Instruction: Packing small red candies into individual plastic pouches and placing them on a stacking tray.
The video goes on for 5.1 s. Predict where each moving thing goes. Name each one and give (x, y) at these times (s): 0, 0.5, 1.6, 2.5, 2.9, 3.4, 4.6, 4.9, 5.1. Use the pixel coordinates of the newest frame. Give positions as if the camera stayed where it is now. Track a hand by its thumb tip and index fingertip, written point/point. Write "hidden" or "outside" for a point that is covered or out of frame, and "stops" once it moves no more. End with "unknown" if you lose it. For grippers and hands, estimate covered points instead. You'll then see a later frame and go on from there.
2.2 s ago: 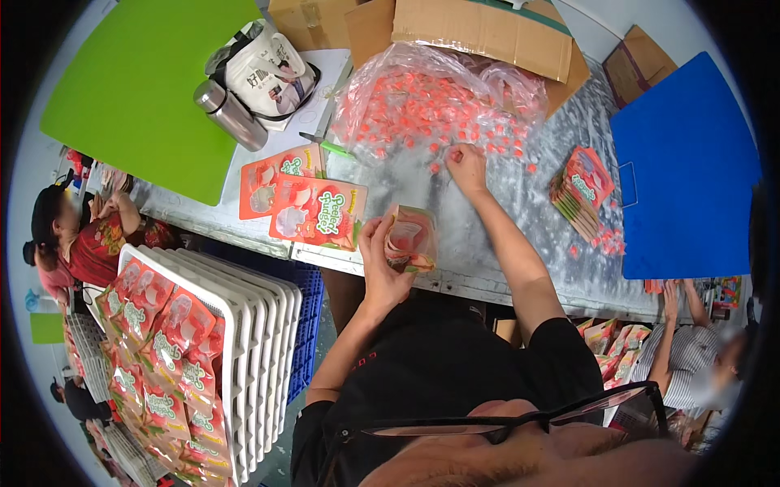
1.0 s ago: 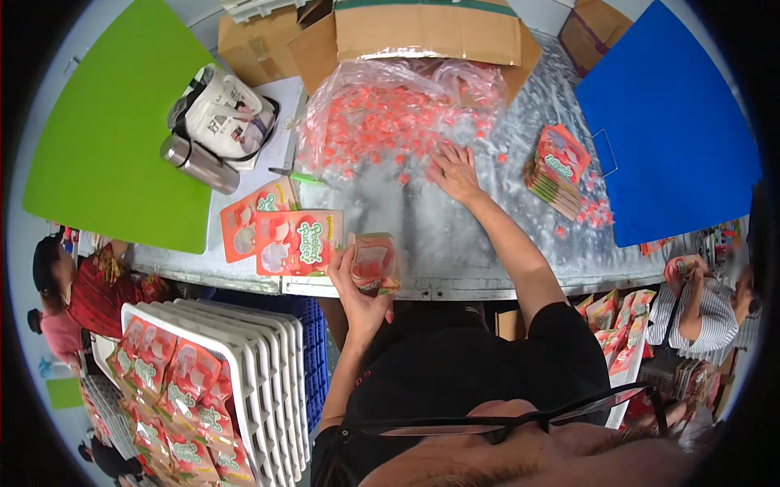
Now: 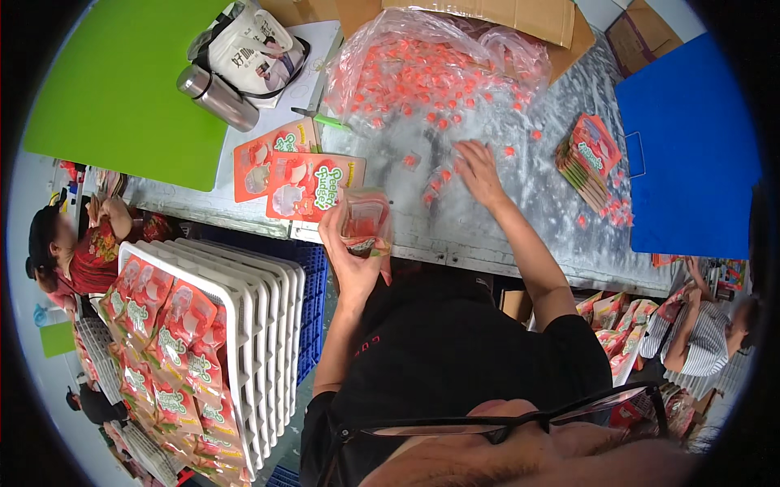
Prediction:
red Peeled Fudge pouch: (364, 223) (374, 226) (379, 206) (397, 237) (390, 220) (388, 223) (395, 219) (350, 239) (245, 260)
handful of small red candies: (436, 183) (425, 188) (401, 198) hidden hidden hidden hidden hidden hidden
left hand: (378, 241)/(342, 204) (388, 242)/(355, 200) (425, 218)/(348, 191) (419, 241)/(411, 201) (384, 212)/(383, 201) (362, 207)/(374, 202) (390, 209)/(350, 192) (321, 207)/(337, 204) (211, 253)/(230, 249)
right hand: (452, 167)/(453, 143) (413, 196)/(407, 174) (415, 222)/(406, 208) (417, 240)/(420, 230) (416, 191)/(413, 182) (414, 187)/(409, 187) (405, 183)/(401, 180) (369, 177)/(362, 179) (309, 172)/(295, 168)

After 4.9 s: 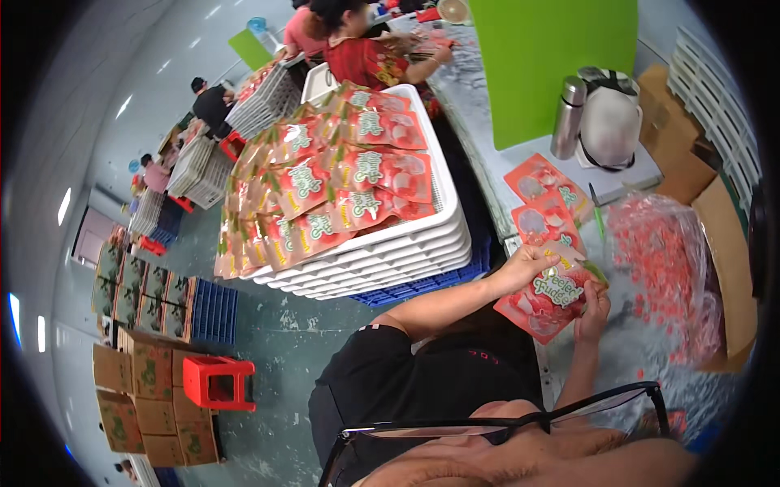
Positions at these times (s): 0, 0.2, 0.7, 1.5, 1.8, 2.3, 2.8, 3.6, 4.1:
red Peeled Fudge pouch: (551, 292) (516, 218) (363, 146) (358, 143) (389, 157) stops
red Peeled Fudge pouch: (546, 226) (546, 226) (546, 226) (546, 226) (546, 226) (548, 235) (550, 243) (557, 243) (557, 250)
left hand: (555, 256)/(560, 267) (486, 181)/(492, 196) (412, 136)/(400, 111) (393, 165)/(388, 148) (504, 201)/(503, 185) (551, 283)/(555, 271) (553, 263)/(548, 268) (555, 275)/(548, 274) (573, 289)/(565, 286)
right hand: (586, 280)/(583, 276) (579, 234)/(573, 220) (559, 259)/(555, 251) (448, 238)/(442, 213) (504, 290)/(506, 275) (562, 306)/(563, 301) (550, 295)/(554, 277) (559, 296)/(564, 281) (536, 294)/(542, 278)

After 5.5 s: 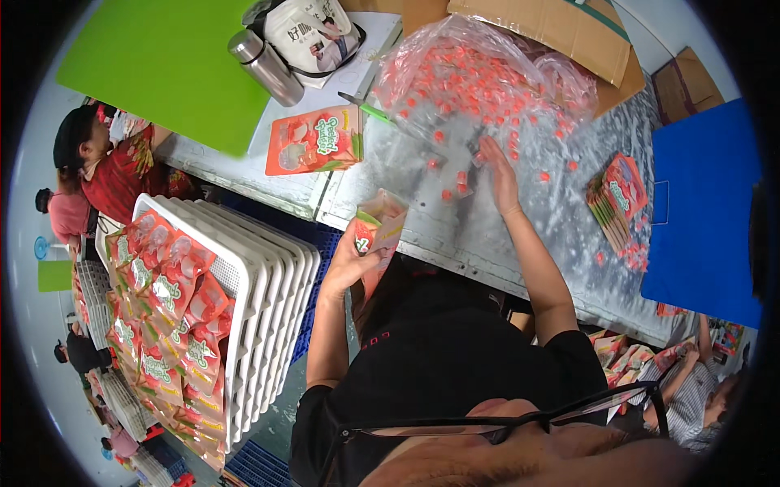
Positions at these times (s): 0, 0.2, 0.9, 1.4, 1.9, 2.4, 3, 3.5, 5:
red Peeled Fudge pouch: (378, 237) (373, 239) (366, 241) (377, 234) (392, 218) (402, 215) (400, 209) (385, 212) (399, 207)
handful of small red candies: (456, 181) (456, 181) (448, 180) (440, 193) (430, 198) hidden hidden hidden hidden
handful of small red candies: hidden hidden hidden hidden hidden (514, 162) (490, 163) (469, 186) hidden
left hand: (376, 257)/(373, 211) (374, 258)/(371, 215) (366, 258)/(361, 217) (379, 252)/(371, 211) (402, 238)/(400, 191) (418, 234)/(409, 187) (406, 228)/(384, 185) (393, 231)/(368, 188) (418, 223)/(396, 179)
right hand: (494, 157)/(483, 139) (489, 165)/(486, 143) (436, 149)/(428, 134) (430, 202)/(427, 187) (425, 185)/(423, 188) (421, 187)/(420, 181) (469, 165)/(472, 144) (476, 168)/(470, 152) (409, 178)/(404, 171)

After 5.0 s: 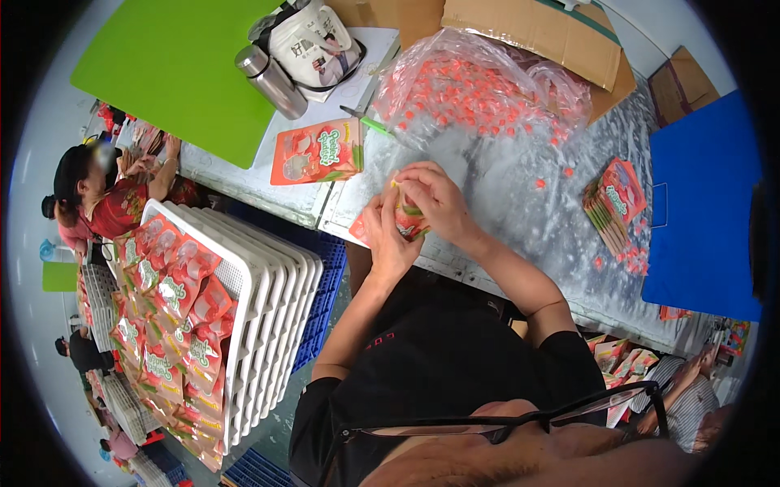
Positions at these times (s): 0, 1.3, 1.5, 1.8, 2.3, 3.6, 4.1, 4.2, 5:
red Peeled Fudge pouch: (396, 214) (385, 221) (385, 221) (385, 221) (388, 222) (403, 199) (407, 214) (403, 218) (415, 219)
handful of small red candies: hidden (479, 196) (479, 196) (479, 196) (474, 203) (407, 195) hidden hidden hidden
left hand: (416, 231)/(393, 188) (398, 239)/(369, 200) (397, 239)/(370, 199) (399, 238)/(370, 200) (400, 239)/(371, 200) (443, 219)/(382, 186) (419, 247)/(398, 180) (422, 245)/(407, 185) (424, 227)/(424, 197)
right hand: (404, 186)/(399, 179) (490, 185)/(489, 162) (481, 183)/(481, 160) (496, 172)/(485, 159) (469, 209)/(469, 184) (427, 201)/(422, 185) (446, 230)/(439, 221) (437, 237)/(428, 229) (446, 234)/(440, 229)

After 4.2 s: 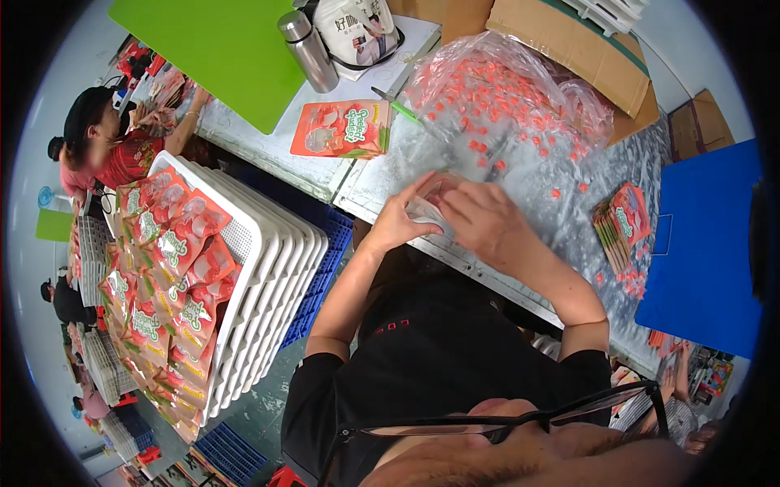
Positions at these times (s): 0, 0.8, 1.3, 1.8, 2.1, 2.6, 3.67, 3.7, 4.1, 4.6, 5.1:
red Peeled Fudge pouch: (431, 201) (439, 206) (441, 215) (436, 219) (436, 224) (431, 213) (189, 231) (178, 239) (197, 268) (202, 264) (202, 264)
left hand: (440, 233)/(435, 172) (444, 216)/(450, 187) (431, 205)/(433, 195) (421, 197)/(429, 196) (412, 189)/(425, 193) (463, 250)/(448, 208) (190, 252)/(198, 249) (178, 265)/(178, 261) (221, 229)/(197, 221) (267, 184)/(261, 179) (379, 134)/(374, 137)
right hand: (462, 226)/(455, 216) (466, 226)/(460, 220) (468, 193)/(464, 187) (454, 198)/(448, 190) (449, 196)/(442, 187) (450, 193)/(446, 189) (410, 157)/(397, 150) (413, 159)/(402, 154) (428, 175)/(421, 175) (446, 179)/(440, 178) (465, 196)/(460, 194)

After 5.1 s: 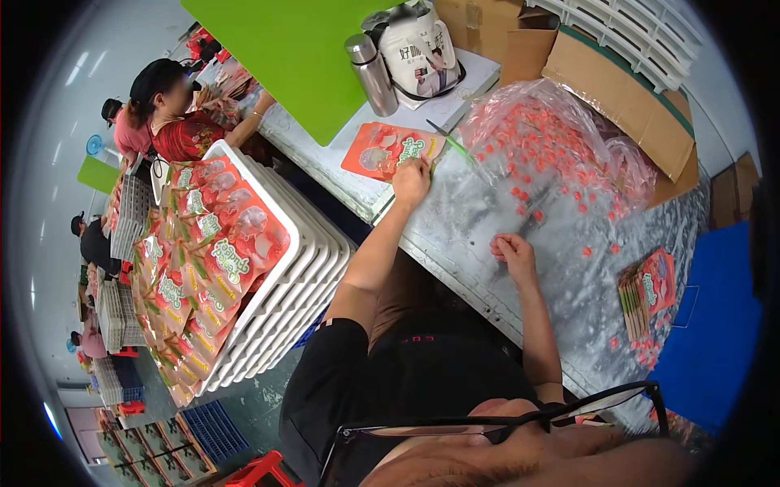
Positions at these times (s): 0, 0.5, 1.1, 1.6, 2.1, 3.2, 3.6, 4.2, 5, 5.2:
red Peeled Fudge pouch: (390, 152) (391, 153) (415, 203) (439, 262) (428, 266) (416, 264) (416, 264) (435, 262) (456, 245) (458, 246)
handful of small red candies: hidden hidden hidden hidden hidden (506, 232) (519, 255) (513, 261) (483, 228) hidden
left hand: (429, 165)/(423, 168) (431, 175)/(422, 179) (455, 223)/(444, 231) (442, 287)/(471, 237) (431, 280)/(443, 234) (423, 276)/(428, 230) (421, 275)/(427, 230) (432, 277)/(440, 227) (458, 269)/(459, 215) (460, 269)/(449, 212)
right hand: (499, 239)/(495, 237) (469, 219)/(469, 206) (436, 255)/(435, 237) (449, 280)/(458, 273) (495, 200)/(503, 177) (507, 240)/(511, 218) (526, 250)/(528, 227) (504, 264)/(509, 252) (494, 211)/(481, 214) (515, 202)/(501, 199)

